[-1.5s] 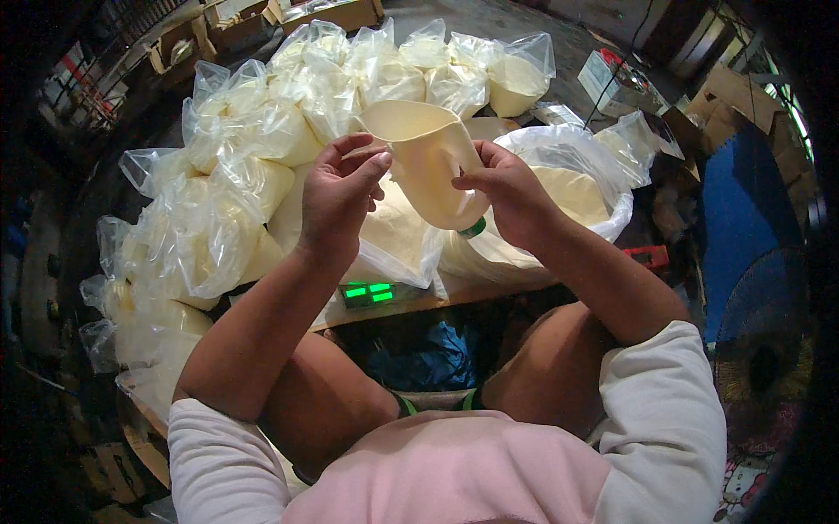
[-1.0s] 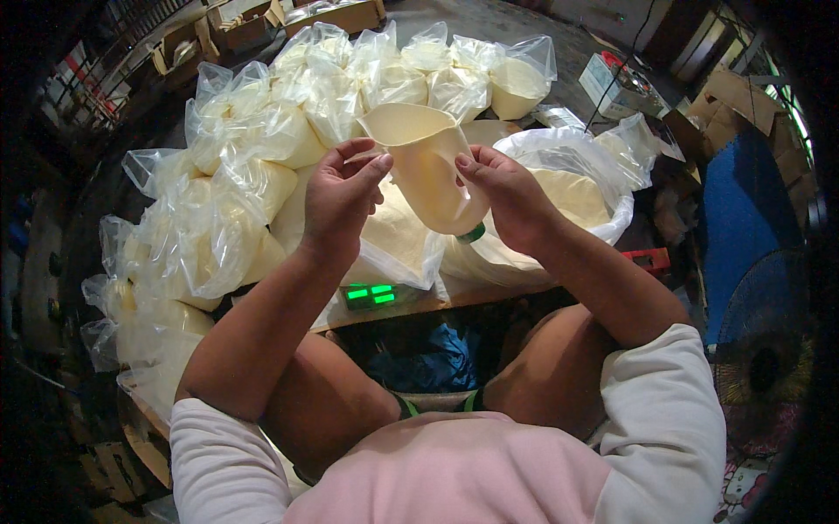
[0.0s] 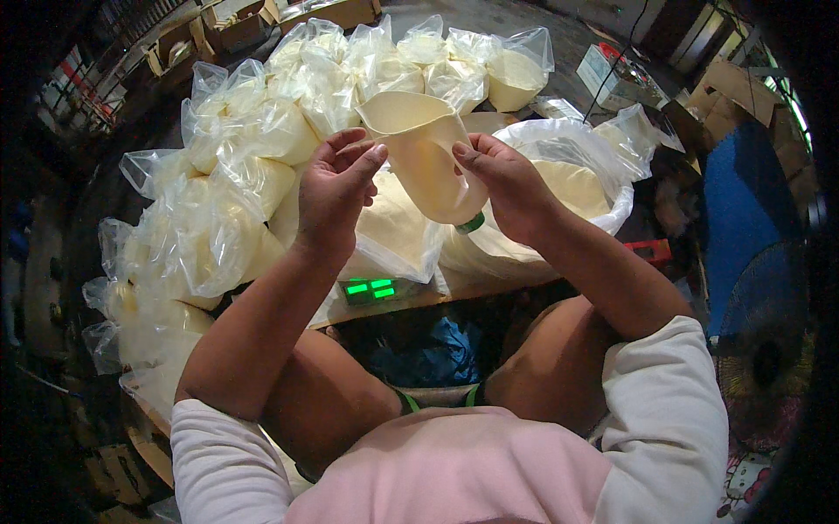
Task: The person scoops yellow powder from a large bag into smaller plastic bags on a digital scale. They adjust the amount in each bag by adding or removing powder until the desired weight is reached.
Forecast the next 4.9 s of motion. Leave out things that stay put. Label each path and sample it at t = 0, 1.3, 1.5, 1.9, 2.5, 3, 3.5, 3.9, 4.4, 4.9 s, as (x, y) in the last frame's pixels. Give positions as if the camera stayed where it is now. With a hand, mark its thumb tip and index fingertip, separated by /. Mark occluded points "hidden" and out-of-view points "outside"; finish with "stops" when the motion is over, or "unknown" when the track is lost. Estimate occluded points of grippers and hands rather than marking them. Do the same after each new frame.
left hand: (383, 150)/(366, 135) (385, 151)/(371, 136) (386, 150)/(370, 135) (391, 151)/(374, 135) (393, 150)/(379, 136) (396, 152)/(378, 130) (398, 158)/(370, 126) (403, 157)/(382, 129) stops

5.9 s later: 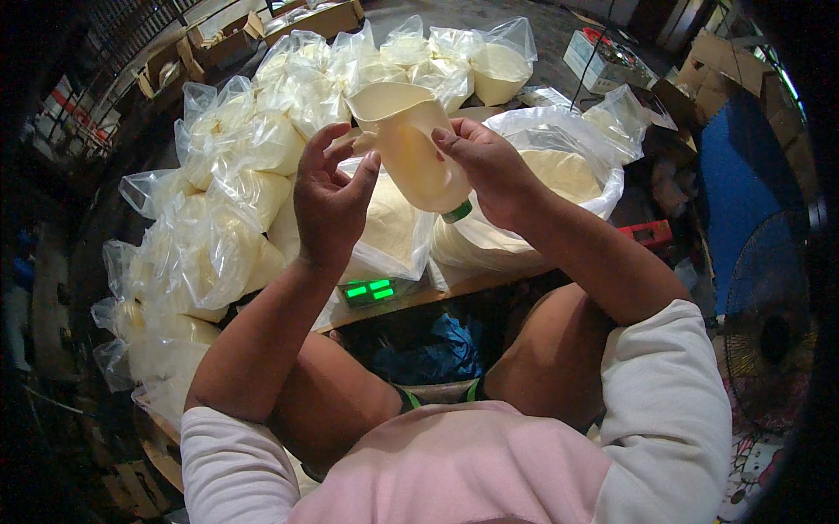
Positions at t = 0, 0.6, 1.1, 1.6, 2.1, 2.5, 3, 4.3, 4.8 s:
cut plastic jug scoop with green cap: (413, 145) (419, 148) (421, 147) (421, 146) (416, 144) (418, 144) (419, 144) (445, 136) (511, 111)
left hand: (375, 160)/(346, 128) (399, 170)/(373, 132) (401, 172)/(375, 135) (405, 174)/(376, 135) (408, 178)/(364, 124) (408, 177)/(371, 128) (415, 182)/(380, 135) (389, 195)/(371, 144) (165, 304)/(402, 257)
right hand: (438, 126)/(428, 136) (435, 131)/(427, 139) (434, 129)/(427, 139) (436, 127)/(430, 136) (434, 125)/(425, 133) (434, 127)/(426, 133) (432, 130)/(426, 137) (467, 116)/(454, 123) (541, 99)/(517, 100)

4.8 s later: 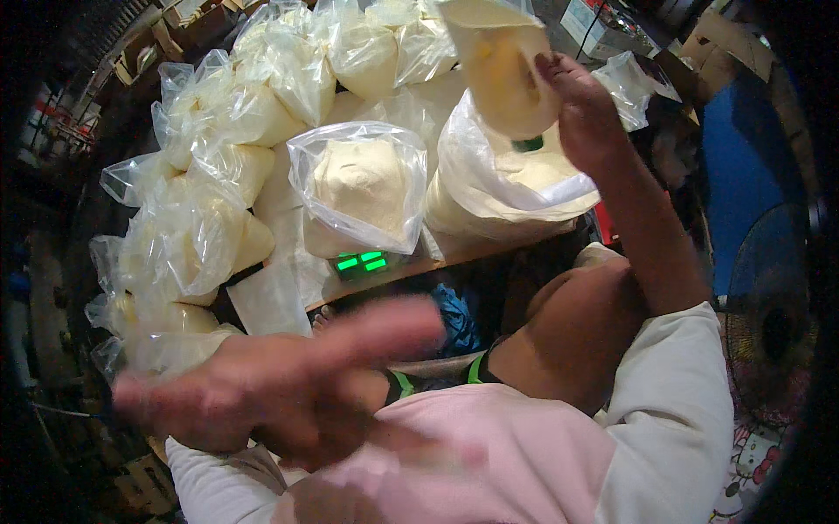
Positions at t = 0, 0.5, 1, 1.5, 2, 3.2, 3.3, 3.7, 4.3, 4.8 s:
cut plastic jug scoop with green cap: (502, 68) (567, 50) (564, 49) (569, 50) (555, 53) (575, 141) (566, 145) (552, 156) (559, 152) (559, 152)
left hand: (110, 355)/(374, 267) (145, 510)/(327, 500) outside outside/(246, 498) (159, 212)/(254, 130) (261, 242)/(256, 236) (258, 242)/(253, 235) (265, 259)/(261, 251) (267, 228)/(265, 224) (220, 163)/(244, 177)
right hand: (538, 54)/(509, 56) (601, 47)/(587, 42) (604, 51)/(595, 48) (605, 54)/(593, 50) (589, 51)/(572, 45) (582, 135)/(577, 124) (572, 138)/(566, 133) (557, 152)/(544, 144) (506, 123)/(505, 104) (400, 217)/(407, 223)

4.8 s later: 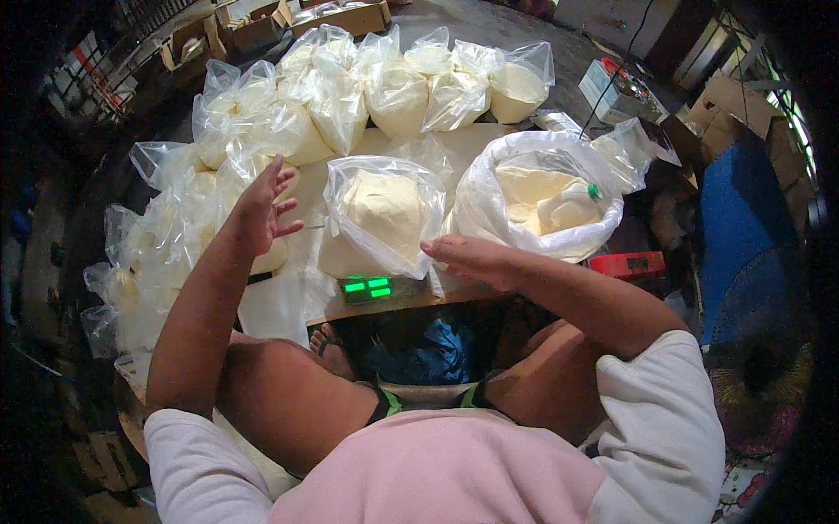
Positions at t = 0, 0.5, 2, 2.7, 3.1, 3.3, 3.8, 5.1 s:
clear plastic bag of yellow powder: (379, 216) (379, 217) (381, 212) (372, 221) (351, 208) (349, 217) (412, 368) (417, 54)
left hand: (277, 159)/(290, 179) (320, 171)/(343, 217) (332, 248)/(291, 242) (335, 192)/(312, 204) (303, 168)/(293, 182) (272, 143)/(272, 165) (260, 59)/(294, 99) (245, 242)/(251, 256)
right hand: (427, 241)/(429, 251) (440, 195)/(421, 204) (434, 280)/(438, 264) (377, 189)/(384, 194) (380, 147)/(387, 168) (394, 114)/(402, 131) unknown

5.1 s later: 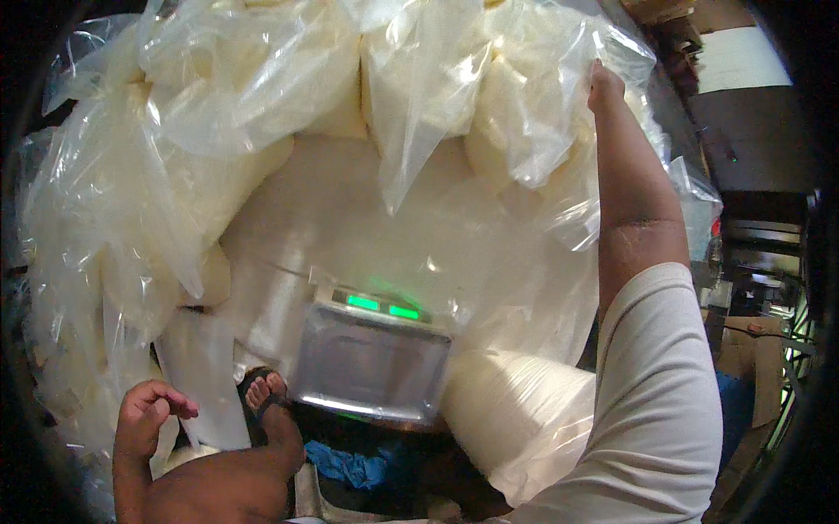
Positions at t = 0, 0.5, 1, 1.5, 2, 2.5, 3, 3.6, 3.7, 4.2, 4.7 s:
clear plastic bag of yellow powder: (570, 65) (558, 52) (597, 78) stops
left hand: (165, 411)/(176, 405) (193, 434)/(198, 412) outside outside outside outside/(316, 518) outside/(315, 500) outside/(306, 481) (338, 520)/(308, 474) (340, 518)/(311, 472) outside
right hand: (585, 60)/(587, 60) (612, 66)/(624, 66) unknown

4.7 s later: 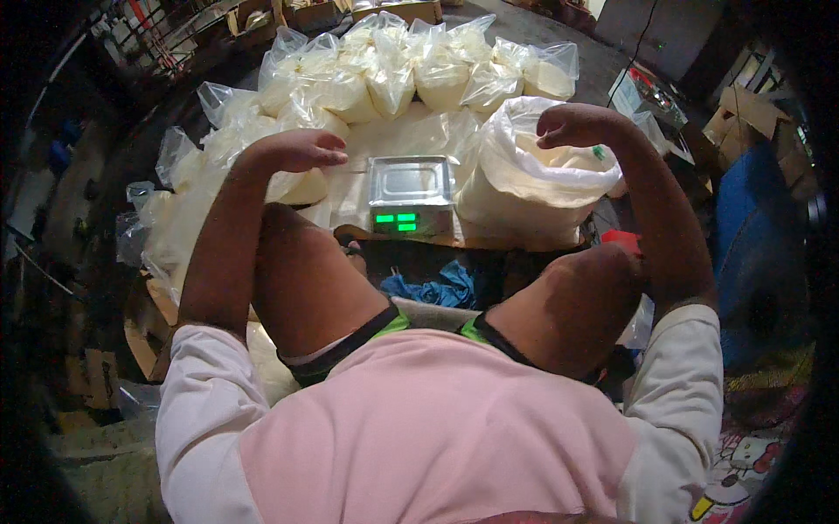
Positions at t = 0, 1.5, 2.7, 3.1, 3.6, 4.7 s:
blue cloth: (431, 287) (421, 293) (424, 147) (376, 149) (364, 192) (454, 135)
left hand: (344, 159)/(341, 147) (284, 53)/(319, 62) (329, 94)/(353, 128) (319, 79)/(375, 108) (402, 138)/(404, 144) (470, 139)/(445, 113)
right hand: (539, 142)/(544, 137) (461, 297)/(462, 292) (458, 81)/(453, 76) (388, 142)/(378, 114) (382, 183)/(386, 174) (449, 121)/(447, 127)

